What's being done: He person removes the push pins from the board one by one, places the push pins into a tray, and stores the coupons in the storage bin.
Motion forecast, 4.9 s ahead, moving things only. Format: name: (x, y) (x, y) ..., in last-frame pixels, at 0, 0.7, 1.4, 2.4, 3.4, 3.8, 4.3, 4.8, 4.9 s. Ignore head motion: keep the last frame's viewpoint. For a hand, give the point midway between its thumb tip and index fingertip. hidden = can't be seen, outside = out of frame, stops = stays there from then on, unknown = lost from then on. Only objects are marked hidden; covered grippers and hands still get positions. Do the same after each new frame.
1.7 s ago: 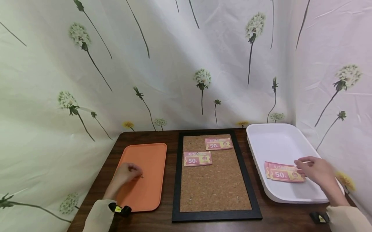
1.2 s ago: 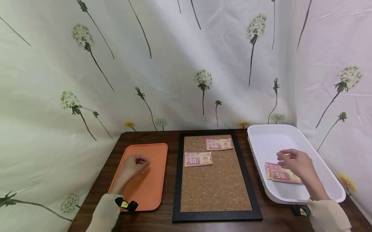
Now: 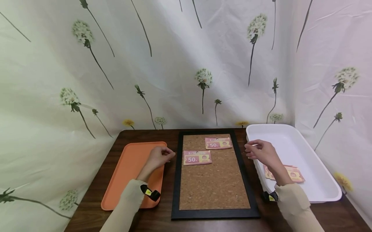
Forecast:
left hand: (166, 154) (175, 150) (184, 151) (189, 151) stops
right hand: (238, 144) (229, 144) (219, 149) (211, 155) (205, 156) (203, 156) stops

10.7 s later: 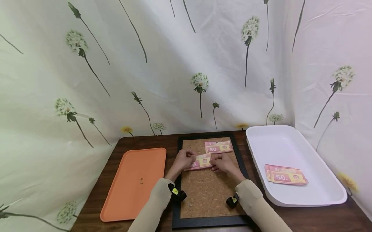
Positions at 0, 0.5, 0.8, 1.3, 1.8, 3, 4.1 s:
pink 50 coupon: (198, 162) (202, 159) (205, 157) (213, 152) (226, 148) (263, 151) (285, 167)
small push pin: (195, 155) (193, 154) (192, 154) (187, 152) (176, 155) (150, 164) (145, 171)
left hand: (188, 156) (186, 155) (185, 154) (179, 153) (168, 155) (143, 163) (137, 171)
right hand: (203, 161) (208, 158) (211, 157) (220, 153) (234, 151) (272, 154) (297, 170)

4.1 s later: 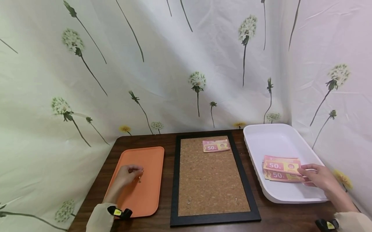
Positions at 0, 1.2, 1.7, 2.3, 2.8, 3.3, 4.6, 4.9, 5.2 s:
pink 50 coupon: (282, 165) hidden (283, 175) (281, 168) stops
left hand: (135, 170) (133, 173) (132, 173) (132, 173) (134, 167) (144, 159) (173, 150) (178, 148) (184, 146)

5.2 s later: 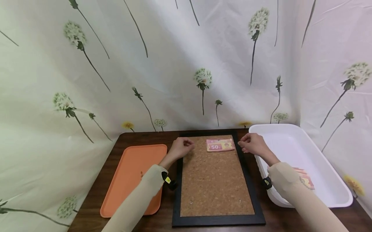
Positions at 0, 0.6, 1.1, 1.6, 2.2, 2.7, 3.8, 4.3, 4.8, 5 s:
left hand: (187, 145) (196, 142) (204, 141) (208, 141) (211, 140) stops
right hand: (232, 143) (229, 142) (226, 145) stops

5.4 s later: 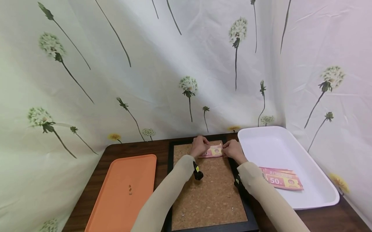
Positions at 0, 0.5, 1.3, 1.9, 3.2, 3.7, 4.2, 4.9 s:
pink 50 coupon: (211, 151) (211, 151) (210, 151) (210, 150) (229, 139) (238, 139) (251, 142) (267, 155)
small push pin: hidden hidden (209, 144) (206, 143) (179, 144) (168, 144) (152, 152) (136, 164)
left hand: (202, 146) (202, 146) (201, 145) (198, 144) (172, 144) (160, 144) (143, 150) (129, 163)
right hand: (215, 150) (215, 150) (215, 150) (214, 147) (237, 138) (247, 138) (259, 141) (277, 154)

